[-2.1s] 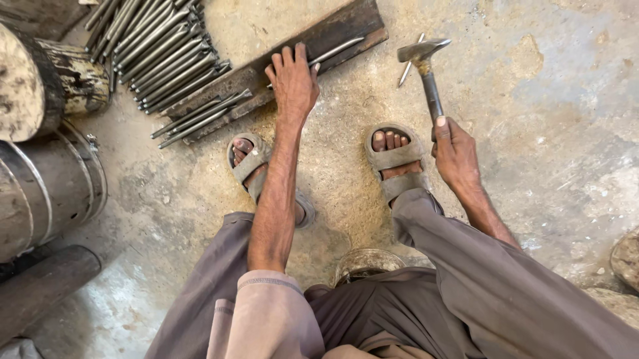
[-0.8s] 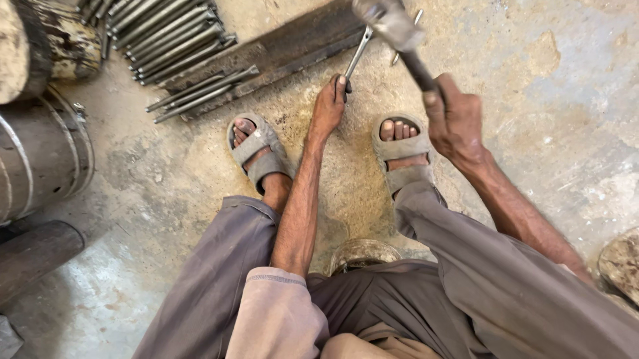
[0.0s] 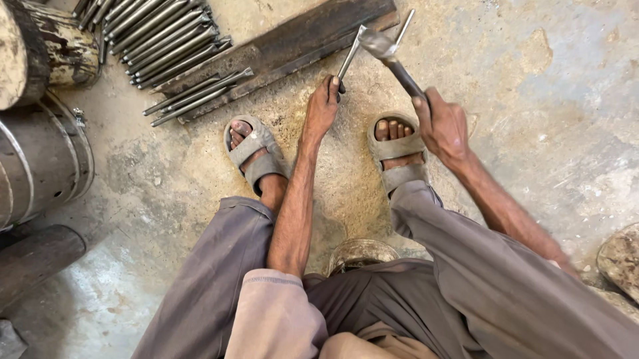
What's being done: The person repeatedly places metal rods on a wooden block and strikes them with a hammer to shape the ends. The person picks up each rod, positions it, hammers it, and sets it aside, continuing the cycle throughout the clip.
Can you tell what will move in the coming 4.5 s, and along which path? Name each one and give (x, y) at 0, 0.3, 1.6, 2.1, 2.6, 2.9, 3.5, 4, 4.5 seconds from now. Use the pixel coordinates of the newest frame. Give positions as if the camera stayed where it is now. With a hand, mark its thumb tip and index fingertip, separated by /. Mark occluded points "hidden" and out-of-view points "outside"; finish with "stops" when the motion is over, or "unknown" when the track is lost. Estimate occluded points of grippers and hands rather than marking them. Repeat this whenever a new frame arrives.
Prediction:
metal hammer: (402, 76) (422, 78) (399, 65) (467, 70) (451, 76) (442, 79) (440, 85) (437, 87) (436, 88)
steel rod with flattened tip: (348, 60) (346, 60) (344, 64) (404, 12) hidden hidden hidden hidden hidden
left hand: (337, 77)/(341, 88) (344, 82)/(338, 83) (342, 81)/(340, 84) (383, 40)/(382, 27) outside (178, 7)/outside (197, 26)/(184, 12) (326, 38)/(333, 21) (326, 32)/(328, 17)
right hand: (419, 95)/(424, 107) (433, 104)/(436, 117) (417, 88)/(428, 94) (470, 100)/(469, 117) (452, 104)/(462, 111) (446, 107)/(460, 112) (442, 111)/(454, 115) (439, 112)/(450, 117) (437, 114)/(449, 118)

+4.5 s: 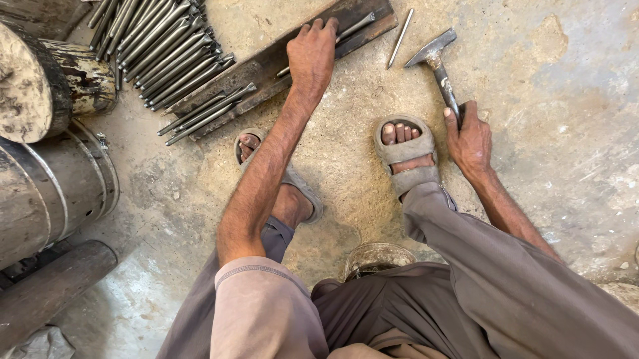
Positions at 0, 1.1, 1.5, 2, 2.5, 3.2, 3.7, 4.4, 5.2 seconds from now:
metal hammer: (444, 85) (444, 84) (444, 84) (456, 84) (464, 90) (463, 90) (461, 91) (459, 90) (474, 88)
short steel punch: (400, 38) (400, 38) (400, 38) (406, 28) (413, 54) (345, 19) (358, 20) (358, 23) hidden
left hand: (328, 37)/(329, 22) (326, 40)/(337, 23) (330, 41)/(335, 29) (402, 51)/(397, 33) (415, 77)/(404, 64) (353, 31)/(345, 13) (359, 27)/(355, 11) (358, 25)/(353, 8) (359, 28)/(367, 3)
right hand: (448, 111)/(461, 114) (447, 112)/(460, 115) (446, 111)/(459, 115) (459, 109)/(458, 120) (470, 105)/(456, 123) (469, 107)/(457, 122) (467, 109)/(457, 124) (464, 110)/(455, 125) (477, 106)/(459, 116)

